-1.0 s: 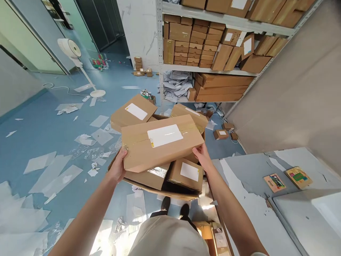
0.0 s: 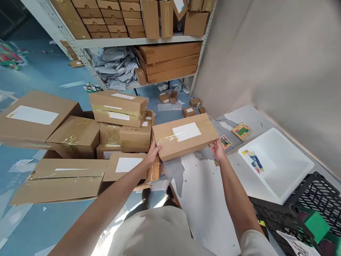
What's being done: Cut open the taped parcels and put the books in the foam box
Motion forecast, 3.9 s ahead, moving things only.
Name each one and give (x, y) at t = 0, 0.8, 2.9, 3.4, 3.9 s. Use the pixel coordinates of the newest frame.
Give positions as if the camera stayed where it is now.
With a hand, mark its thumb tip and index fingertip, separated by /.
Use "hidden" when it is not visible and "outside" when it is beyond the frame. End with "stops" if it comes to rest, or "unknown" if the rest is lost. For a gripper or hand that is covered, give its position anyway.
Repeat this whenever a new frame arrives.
medium cardboard parcel with yellow tape: (118, 107) (118, 107) (72, 177) (145, 216) (195, 171)
left hand: (162, 145)/(159, 135) (144, 157)/(146, 146) (5, 194)/(37, 177) (88, 244)/(106, 217) (176, 185)/(176, 175)
right hand: (218, 138)/(212, 135) (203, 136)/(218, 130) (117, 182)/(128, 159) (190, 219)/(189, 189) (220, 166)/(217, 158)

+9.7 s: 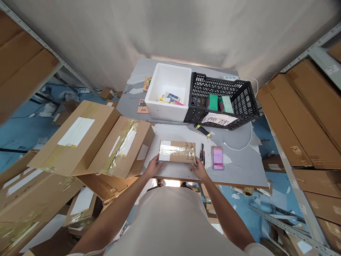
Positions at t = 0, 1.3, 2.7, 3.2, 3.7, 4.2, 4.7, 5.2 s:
red and black utility knife: (202, 154) (202, 154) (202, 154) (202, 154) (202, 154) (202, 154) (201, 156) (204, 145)
left hand: (164, 163)/(163, 156) (162, 167)/(161, 158) (162, 161)/(163, 156) (163, 152)/(162, 155) (161, 153)/(162, 155) (163, 161)/(162, 159) (167, 152)/(162, 148) (169, 158)/(171, 152)
right hand: (191, 165)/(192, 154) (190, 172)/(190, 160) (190, 164)/(191, 155) (193, 155)/(192, 157) (194, 154)/(192, 155) (193, 163)/(192, 156) (200, 157)/(204, 153) (204, 148)/(205, 140)

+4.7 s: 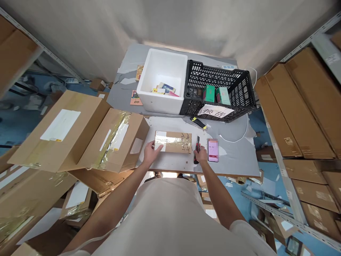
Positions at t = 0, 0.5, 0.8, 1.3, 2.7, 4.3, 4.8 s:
red and black utility knife: (197, 149) (198, 137) (168, 137) (169, 137) (203, 145) (193, 152) (192, 160)
left hand: (162, 145)/(156, 142) (164, 151)/(166, 145) (164, 150)/(167, 148) (164, 149)/(167, 148) (175, 151)/(170, 130) (169, 146)/(167, 135) (173, 132)/(171, 123)
right hand: (196, 150)/(200, 146) (199, 141)/(200, 133) (177, 143)/(168, 137) (177, 142)/(167, 138) (201, 149)/(199, 141) (189, 154)/(188, 154) (190, 158)/(189, 156)

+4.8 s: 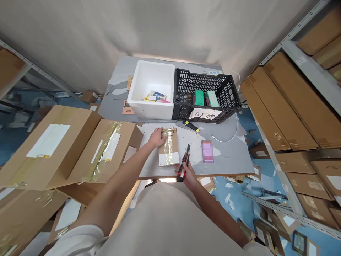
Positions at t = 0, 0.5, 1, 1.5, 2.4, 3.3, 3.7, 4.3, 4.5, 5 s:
red and black utility knife: (184, 163) (190, 145) (193, 154) (193, 158) (194, 159) (199, 165) (189, 155) (192, 146) (190, 148) (190, 157)
left hand: (166, 137)/(163, 129) (156, 153)/(148, 146) (168, 159)/(162, 140) (169, 161)/(162, 139) (170, 158)/(161, 138) (169, 157)/(162, 138) (163, 156)/(150, 137) (156, 149)/(156, 149) (156, 149)/(156, 147) (157, 161)/(155, 155)
right hand: (184, 161)/(184, 160) (189, 145)/(189, 143) (194, 160)/(195, 149) (195, 162)/(193, 152) (197, 164)/(193, 153) (197, 169)/(198, 160) (185, 159)/(189, 154) (187, 149)/(190, 149) (186, 150)/(188, 149) (184, 163)/(188, 161)

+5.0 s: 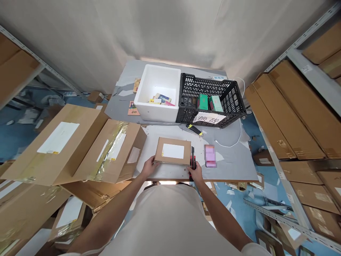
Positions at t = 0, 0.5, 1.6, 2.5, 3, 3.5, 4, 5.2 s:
red and black utility knife: (192, 161) (195, 146) (173, 147) (201, 150) (201, 154) (201, 155) (201, 155) (201, 171)
left hand: (159, 162)/(158, 156) (162, 153)/(158, 149) (166, 158)/(168, 151) (166, 157)/(168, 152) (173, 159)/(169, 140) (173, 160)/(169, 138) (174, 159)/(169, 138) (173, 157)/(169, 138)
right hand: (187, 166)/(191, 164) (191, 150)/(193, 150) (177, 149)/(166, 147) (214, 154)/(199, 149) (202, 158)/(201, 149) (201, 158)/(200, 150) (201, 158)/(198, 149) (203, 173)/(202, 162)

